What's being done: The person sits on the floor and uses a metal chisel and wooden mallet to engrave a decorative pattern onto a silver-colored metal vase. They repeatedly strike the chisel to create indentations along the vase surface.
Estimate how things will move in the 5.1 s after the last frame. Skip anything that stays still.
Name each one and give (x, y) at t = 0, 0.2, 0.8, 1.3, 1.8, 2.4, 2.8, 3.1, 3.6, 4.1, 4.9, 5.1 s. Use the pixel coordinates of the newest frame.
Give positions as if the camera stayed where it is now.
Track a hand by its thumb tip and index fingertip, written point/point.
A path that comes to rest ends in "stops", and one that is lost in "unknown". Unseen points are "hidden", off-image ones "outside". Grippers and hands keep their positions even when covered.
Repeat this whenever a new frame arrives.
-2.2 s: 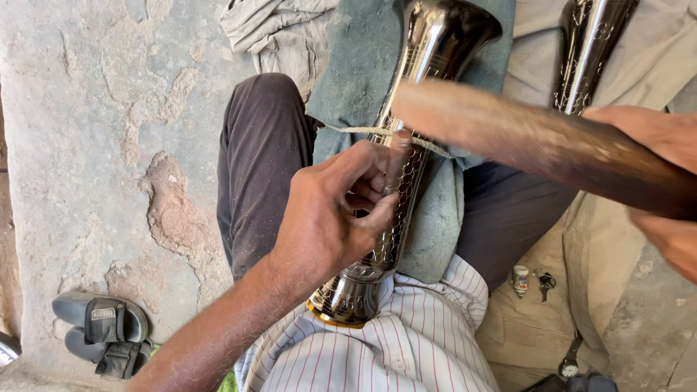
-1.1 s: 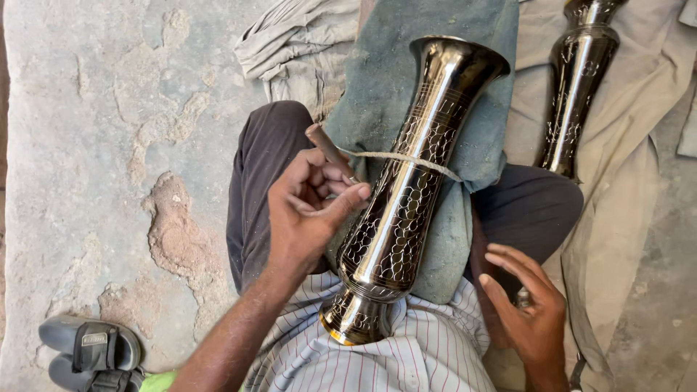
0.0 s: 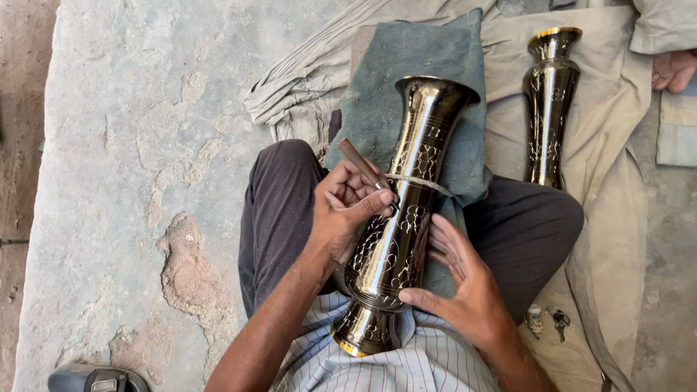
engraved metal vase with flared mouth: (401, 216) (402, 201) (400, 180) (399, 175) (403, 179) (405, 151) stops
metal chisel: (365, 169) (372, 160) (318, 163) (403, 139) (431, 136) (467, 122) (475, 133) (472, 129) (446, 81) (431, 76) (393, 83) (415, 76)
wooden mallet stick: hidden hidden hidden hidden hidden (487, 238) (579, 207) (574, 194) (570, 113) (638, 193) (478, 27) outside
left hand: (388, 194)/(378, 173) (393, 194)/(386, 174) (349, 179)/(339, 162) (381, 158)/(389, 133) (404, 144)/(426, 117) (435, 134)/(464, 115) (444, 118)/(481, 113) (446, 116)/(483, 111) (415, 112)/(439, 73) (417, 103)/(427, 82) (412, 112)/(394, 95) (416, 112)/(411, 78)
right hand: (402, 295)/(437, 219) (404, 272)/(424, 202) (390, 227)/(393, 173) (398, 242)/(439, 178) (415, 229)/(418, 173) (482, 254)/(495, 208) (494, 239)/(521, 222) (513, 232)/(530, 226) (561, 191)/(577, 175) (583, 214)/(602, 212) (528, 76)/(532, 44) (523, 94)/(516, 56)

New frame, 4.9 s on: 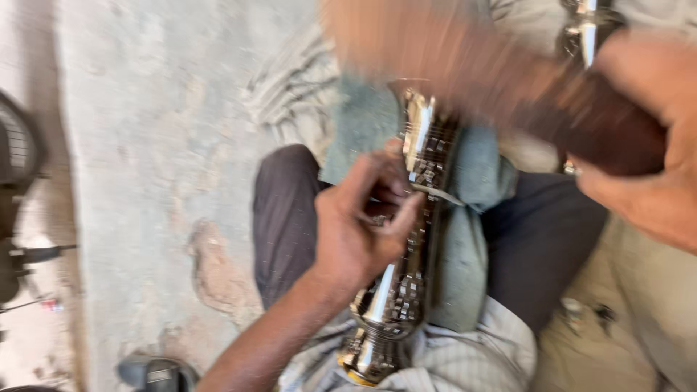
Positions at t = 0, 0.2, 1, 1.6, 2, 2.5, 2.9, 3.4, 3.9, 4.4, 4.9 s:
metal chisel: (396, 166) (422, 156) (481, 175) (492, 211) (500, 230) (501, 246) (508, 241) (496, 216) (445, 175) (451, 175) (484, 181)
wooden mallet stick: (501, 87) (573, 18) (678, 222) (578, 257) (608, 301) (597, 328) (593, 297) (554, 261) (639, 274) (692, 149) (577, 174)
left hand: (419, 197)/(397, 182) (424, 196)/(417, 162) (439, 205)/(465, 171) (448, 199)/(494, 190) (468, 211)/(507, 213) (470, 230)/(491, 226) (494, 225)/(483, 223) (477, 194)/(506, 188) (436, 212)/(430, 197) (445, 216)/(442, 190) (444, 209)/(474, 173)
right hand: (563, 149)/(570, 111) (559, 155)/(550, 111) (596, 246)/(617, 239) (539, 296)/(555, 289) (534, 311)/(557, 284) (510, 317)/(531, 310) (514, 305)/(528, 303) (522, 306)/(537, 295) (581, 275)/(599, 251) (630, 208)/(640, 176) (608, 229)/(617, 194)

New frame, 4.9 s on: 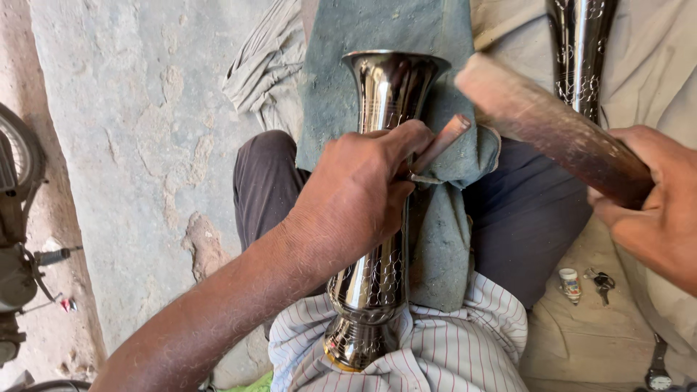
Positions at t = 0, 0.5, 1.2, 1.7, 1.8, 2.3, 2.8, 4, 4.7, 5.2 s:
engraved metal vase with flared mouth: (383, 248) (383, 248) (383, 248) (383, 248) (383, 248) (383, 248) (383, 248) (372, 221) (383, 224) (383, 224)
metal chisel: (439, 146) (458, 168) (454, 173) (448, 158) (448, 158) (422, 135) (418, 139) (320, 210) (302, 191) (327, 149)
wooden mallet stick: (555, 131) (560, 178) (587, 236) (637, 216) (638, 233) (593, 96) (571, 96) hidden (487, 311) (513, 250)
left hand: (402, 180)/(427, 137) (418, 173)/(452, 149) (411, 184)/(444, 157) (408, 179)/(441, 144) (409, 181)/(442, 145) (393, 176)/(411, 140) (401, 183)/(410, 142) (347, 240)/(334, 210) (338, 216)/(329, 194) (358, 185)/(343, 164)
right hand: (589, 188)/(598, 149) (556, 242)/(566, 216) (516, 267)/(542, 246) (559, 234)/(591, 217) (568, 226)/(605, 210) (608, 182)/(616, 146) (614, 172)/(605, 130) (408, 295)/(425, 209) (479, 275)/(491, 224) (517, 265)/(517, 221)

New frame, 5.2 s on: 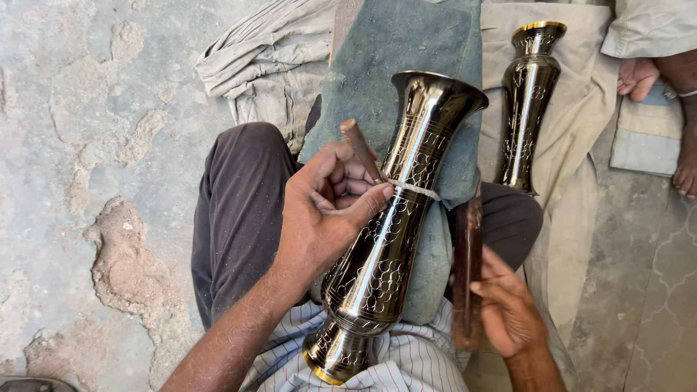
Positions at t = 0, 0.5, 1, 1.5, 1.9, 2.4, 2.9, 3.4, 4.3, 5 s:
metal chisel: (363, 151) (356, 157) (364, 158) (373, 172) (370, 175) (372, 182) (392, 164) (437, 156) (475, 216) (424, 167)
wooden mallet stick: (468, 272) (655, 110) (418, 90) (538, 66) outside (422, 131) (465, 100) (580, 99) (529, 253) (559, 255)
left hand: (387, 190)/(375, 169) (389, 187)/(368, 175) (395, 189)/(372, 174) (400, 195)/(376, 179) (402, 197)/(376, 185) (406, 197)/(380, 180) (416, 195)/(392, 183) (427, 199)/(432, 157) (443, 199)/(468, 202) (426, 186)/(440, 164)
right hand: (473, 285)/(471, 248) (593, 187)/(621, 134) (580, 113)/(527, 37) (585, 133)/(521, 52) (627, 161)/(590, 84) (599, 165)/(548, 101) (627, 142)/(578, 97) (610, 192)/(602, 173) (513, 291)/(523, 281) (484, 282)/(501, 272)

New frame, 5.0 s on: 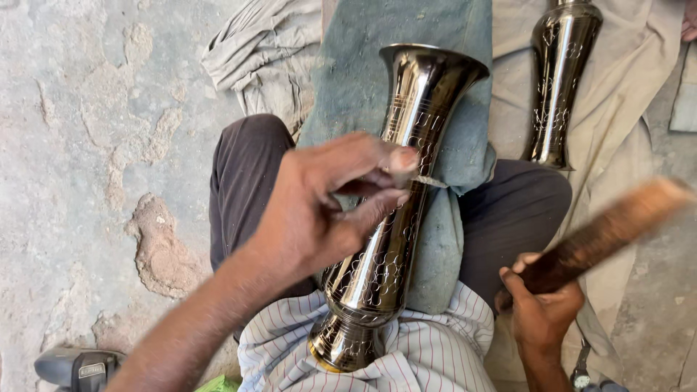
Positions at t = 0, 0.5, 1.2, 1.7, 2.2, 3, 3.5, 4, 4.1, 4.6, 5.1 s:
metal chisel: (403, 166) (358, 176) (405, 164) (423, 164) (464, 178) (466, 168) (382, 149) (391, 158) (393, 163) (374, 172) (399, 164)
wooden mallet stick: (594, 242) (669, 110) (588, 125) (549, 132) (568, 180) (593, 286) (634, 82) (594, 58) (515, 95) hidden hidden
left hand: (408, 186)/(419, 163) (395, 198)/(366, 185) (411, 206)/(405, 150) (415, 209)/(421, 154) (426, 210)/(452, 180) (429, 193)/(465, 170) (395, 197)/(384, 143) (400, 206)/(390, 157) (401, 208)/(389, 160) (397, 209)/(377, 184) (403, 213)/(399, 156)
right hand: (504, 272)/(523, 261) (597, 200)/(600, 190) (634, 141)/(617, 126) (629, 174)/(609, 154) (579, 245)/(590, 213) (498, 273)/(518, 271) (598, 166)/(604, 146) (636, 149)/(580, 104) (636, 148)/(581, 104) (645, 136)/(599, 98) (636, 159)/(606, 123)

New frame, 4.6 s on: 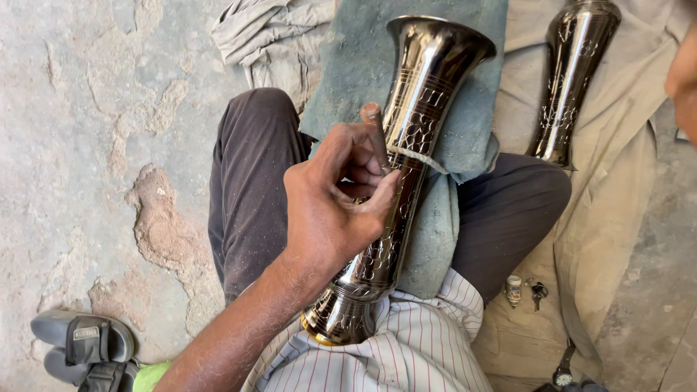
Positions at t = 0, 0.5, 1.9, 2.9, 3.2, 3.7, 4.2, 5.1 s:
metal chisel: (377, 138) (403, 131) (419, 150) (433, 166) (447, 178) (453, 226) (411, 152) (379, 153)
wooden mallet stick: hidden hidden (488, 108) (542, 142) (619, 192) (605, 316) (616, 201) (587, 58)
left hand: (397, 177)/(379, 150) (403, 180)/(402, 122) (404, 189)/(416, 139) (404, 203)/(427, 162) (403, 206)/(437, 173) (422, 194)/(467, 206) (389, 185)/(406, 149) (381, 199)/(373, 159)
right hand: (647, 122)/(606, 82) (637, 147)/(611, 108) (571, 165)/(569, 121) (563, 203)/(583, 169) (537, 254)/(557, 230) (508, 274)/(525, 275) (536, 251)/(558, 239) (578, 143)/(559, 90)

